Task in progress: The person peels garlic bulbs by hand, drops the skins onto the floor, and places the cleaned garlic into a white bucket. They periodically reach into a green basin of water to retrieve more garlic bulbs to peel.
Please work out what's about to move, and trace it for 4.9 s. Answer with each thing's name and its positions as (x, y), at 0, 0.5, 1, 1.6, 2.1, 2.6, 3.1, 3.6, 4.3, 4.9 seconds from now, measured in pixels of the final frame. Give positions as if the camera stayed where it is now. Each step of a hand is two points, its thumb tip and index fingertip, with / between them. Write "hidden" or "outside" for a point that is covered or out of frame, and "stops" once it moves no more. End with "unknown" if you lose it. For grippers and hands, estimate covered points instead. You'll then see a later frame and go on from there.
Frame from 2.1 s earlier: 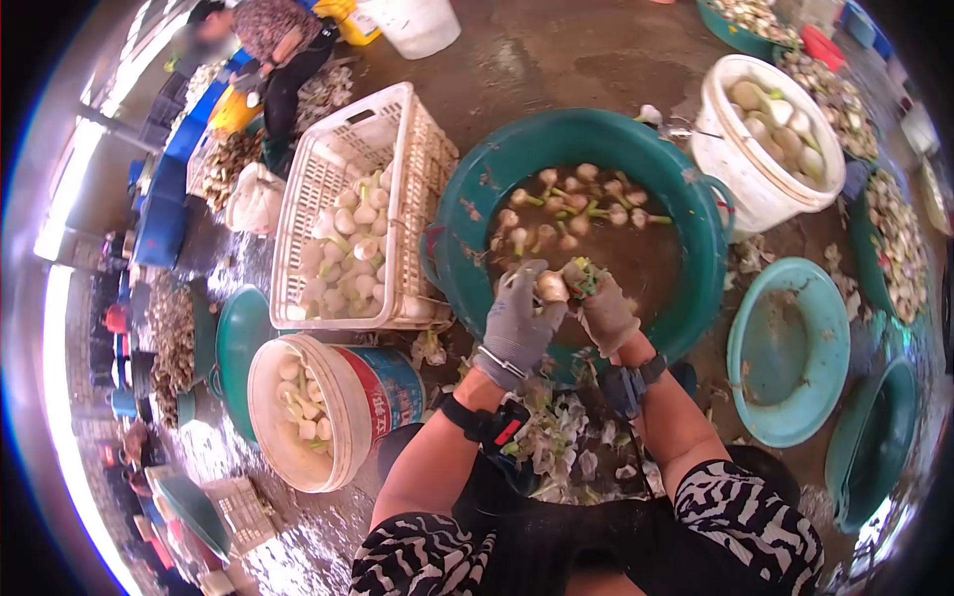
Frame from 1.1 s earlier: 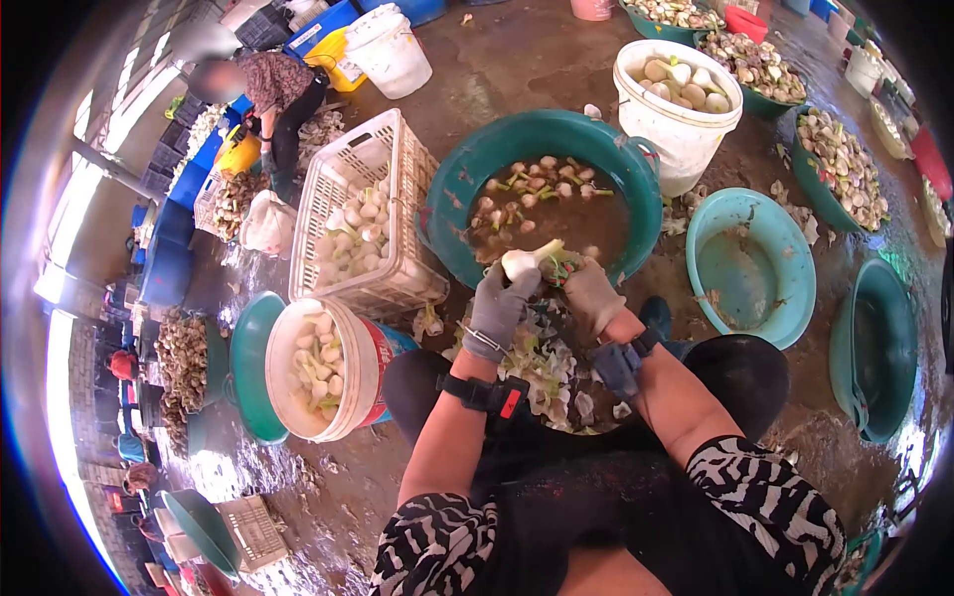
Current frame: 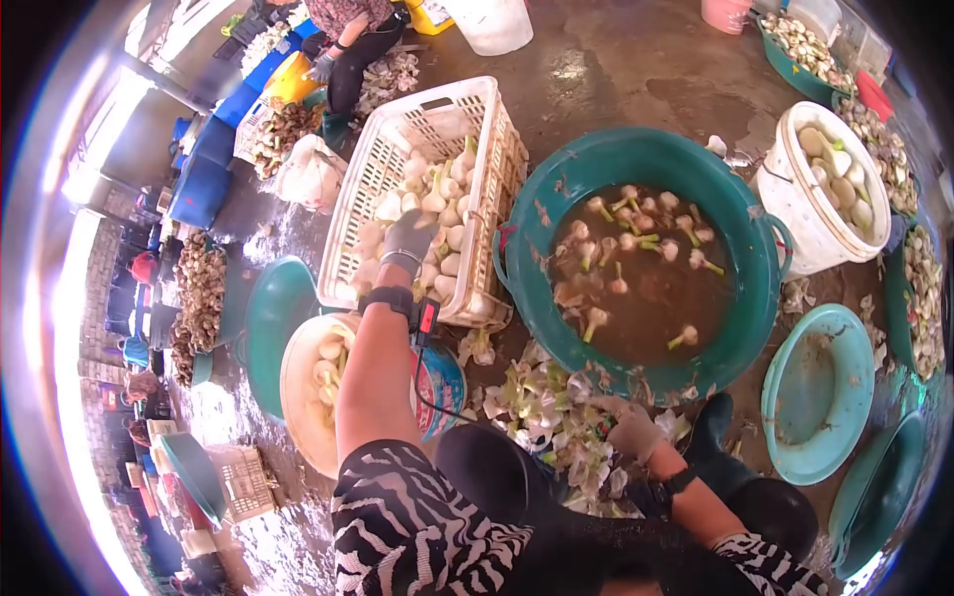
garlic bulb: (413, 218) (398, 218) (634, 373) (642, 385) hidden hidden hidden hidden hidden hidden
garlic bulb: (687, 335) (687, 335) (687, 335) (687, 335) (658, 331) (625, 326) (633, 366) (633, 383) (632, 388) (506, 360)
left hand: (433, 226)/(417, 213) (432, 229)/(420, 220) (623, 386)/(625, 358) (630, 368)/(641, 359) (559, 255)/(572, 248) (643, 348)/(638, 309) (663, 418)/(658, 382) (664, 434)/(660, 417) (675, 442)/(669, 424) (517, 391)/(514, 370)
right hand: (598, 422)/(589, 405) (595, 403)/(591, 392) (632, 407)/(629, 399) (649, 416)/(649, 413) (670, 336)/(669, 329) (646, 326)/(642, 315) (678, 390)/(671, 404) (669, 435)/(662, 432) (662, 452)/(663, 443) (633, 427)/(621, 417)

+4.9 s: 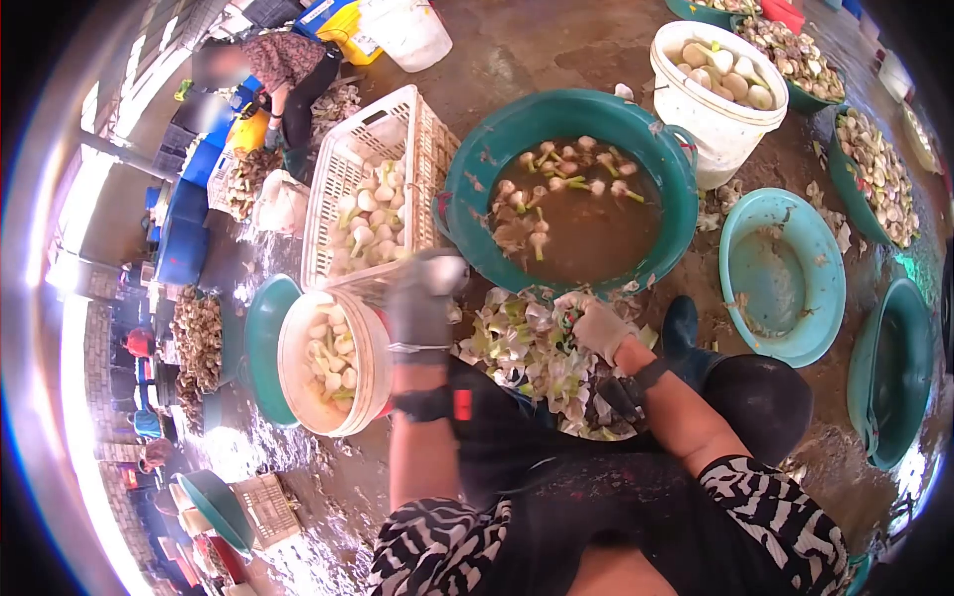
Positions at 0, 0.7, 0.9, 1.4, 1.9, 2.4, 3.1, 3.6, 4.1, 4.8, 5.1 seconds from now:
garlic bulb: hidden (516, 181) (498, 199) (530, 223) (553, 268) (561, 281) (325, 254) hidden hidden hidden hidden
garlic bulb: hidden hidden hidden hidden hidden hidden hidden hidden hidden (543, 230) (559, 273)
left hand: (440, 270)/(438, 261) (489, 203)/(490, 199) (506, 210)/(490, 195) (555, 253)/(536, 227) (538, 258)/(538, 251) (528, 252)/(543, 243) (317, 279)/(309, 273) (535, 220)/(531, 211) (540, 232)/(535, 221) (562, 244)/(545, 214) (574, 288)/(557, 256)
right hand: (575, 317)/(561, 310) (539, 245)/(532, 242) (532, 221)/(526, 226) (545, 256)/(538, 234) (572, 268)/(564, 257) (564, 307)/(558, 296) (602, 202)/(609, 189) (602, 201)/(605, 194) (623, 205)/(628, 193) (573, 210)/(563, 217) (575, 259)/(567, 269)

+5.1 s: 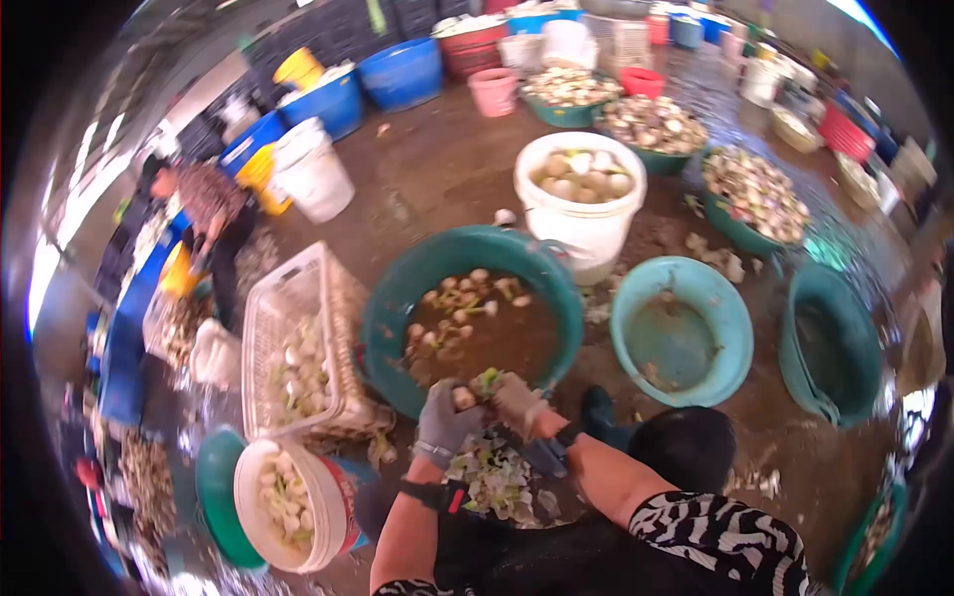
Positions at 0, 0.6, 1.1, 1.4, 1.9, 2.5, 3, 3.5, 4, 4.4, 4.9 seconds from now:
garlic bulb: (464, 398) (480, 416) (473, 406) (492, 403) (458, 394) hidden hidden hidden hidden hidden hidden
garlic bulb: hidden hidden hidden hidden hidden hidden (470, 330) (455, 360) (481, 401) (470, 409) (474, 402)
left hand: (478, 408)/(459, 384) (485, 416)/(488, 417) (473, 400)/(492, 415) (492, 407)/(487, 395) (428, 379)/(450, 373) (365, 331)/(381, 328) (450, 341)/(432, 326) (466, 372)/(447, 347) (490, 415)/(475, 383) (474, 417)/(471, 399) (460, 391)/(481, 403)
right hand: (474, 384)/(470, 393) (493, 406)/(487, 407) (487, 409)/(488, 401) (513, 426)/(506, 418) (514, 457)/(512, 452) (506, 307)/(512, 307) (479, 314)/(479, 322) (471, 371)/(465, 372) (489, 382)/(485, 390) (498, 420)/(490, 406) (510, 401)/(499, 398)

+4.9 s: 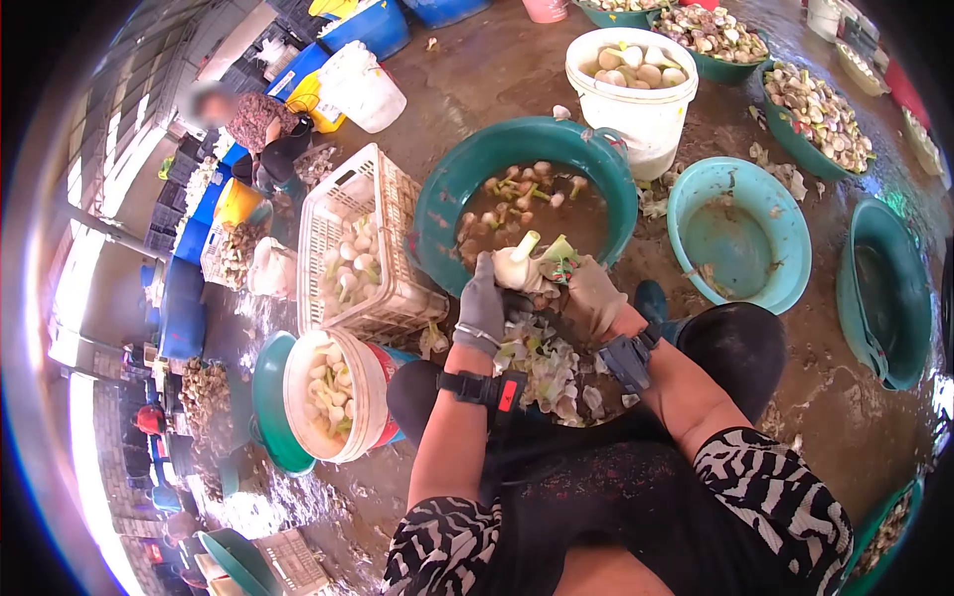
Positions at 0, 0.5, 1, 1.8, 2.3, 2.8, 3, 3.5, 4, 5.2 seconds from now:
garlic bulb: hidden hidden hidden hidden (495, 216) (507, 247) (508, 263) (511, 268) (340, 221) hidden
left hand: (499, 254)/(521, 269) (473, 247)/(499, 242) (487, 229)/(506, 226) (483, 209)/(491, 210) (503, 224)/(488, 202) (517, 257)/(504, 233) (499, 257)/(508, 254) (510, 258)/(499, 248) (335, 245)/(358, 231) (502, 238)/(484, 216)
right hand: (550, 267)/(539, 263) (548, 331)/(548, 323) (508, 246)/(504, 243) (573, 197)/(575, 189) (507, 205)/(506, 217) (519, 260)/(520, 257) (528, 269)/(521, 261) (525, 288)/(519, 275) (505, 323)/(497, 319) (493, 231)/(492, 225)

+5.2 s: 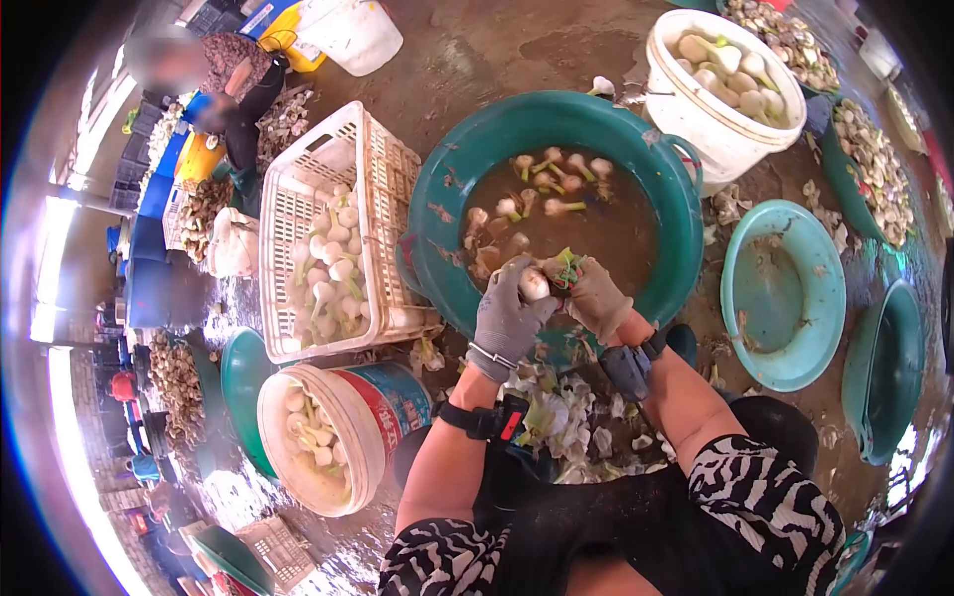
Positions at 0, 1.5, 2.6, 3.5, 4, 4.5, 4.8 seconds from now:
garlic bulb: (534, 283) (419, 323) hidden hidden hidden hidden hidden
garlic bulb: hidden hidden (536, 262) (562, 374) (564, 368) (410, 296) (451, 282)
left hand: (551, 302)/(527, 262) (426, 321)/(419, 306) (545, 280)/(528, 238) (557, 374)/(575, 371) (579, 385)/(560, 363) (385, 280)/(401, 272) (446, 267)/(452, 258)
right hand: (539, 289)/(536, 277) (542, 412)/(530, 394) (560, 259)/(554, 261) (589, 365)/(578, 356) (576, 378)/(567, 369) (507, 362)/(506, 355) (466, 275)/(473, 282)

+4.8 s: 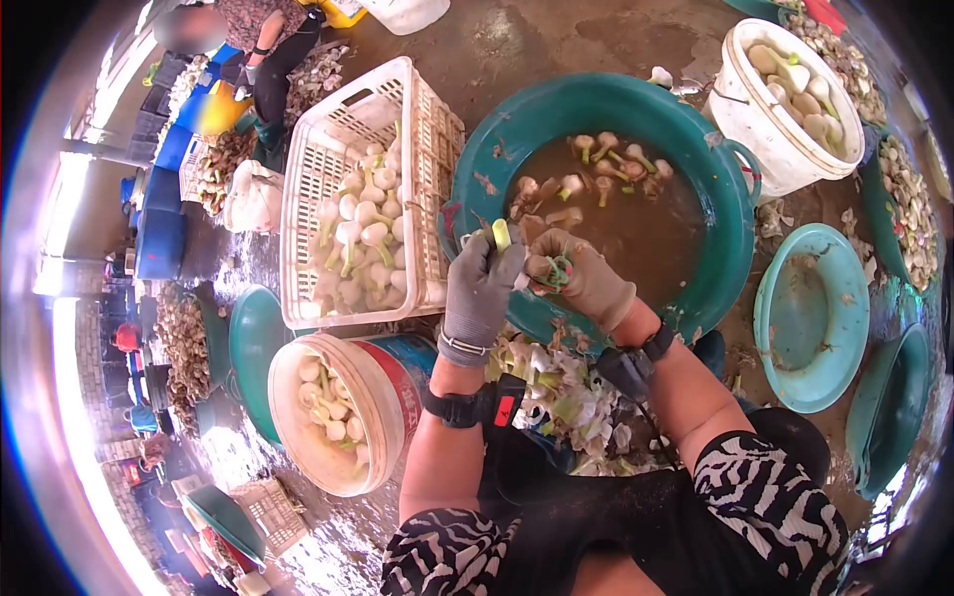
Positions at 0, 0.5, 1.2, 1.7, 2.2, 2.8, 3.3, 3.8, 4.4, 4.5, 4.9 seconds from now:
garlic bulb: hidden hidden hidden hidden hidden (543, 207) (568, 266) (601, 329) (568, 364) (431, 279) hidden
left hand: (509, 248)/(515, 239) (515, 241)/(531, 242) (397, 228)/(431, 219) (538, 261)/(531, 248) (518, 256)/(528, 247) (554, 230)/(526, 189) (582, 283)/(562, 250) (594, 324)/(616, 329) (543, 330)/(567, 315) (374, 276)/(420, 244) (399, 237)/(425, 228)
right hand: (533, 261)/(537, 268) (538, 272)/(545, 283) (551, 276)/(552, 270) (606, 281)/(608, 270) (579, 209)/(578, 198) (562, 197)/(555, 207) (591, 276)/(585, 270) (636, 328)/(628, 320) (586, 348)/(575, 341) (554, 369)/(536, 355) (523, 217)/(519, 209)

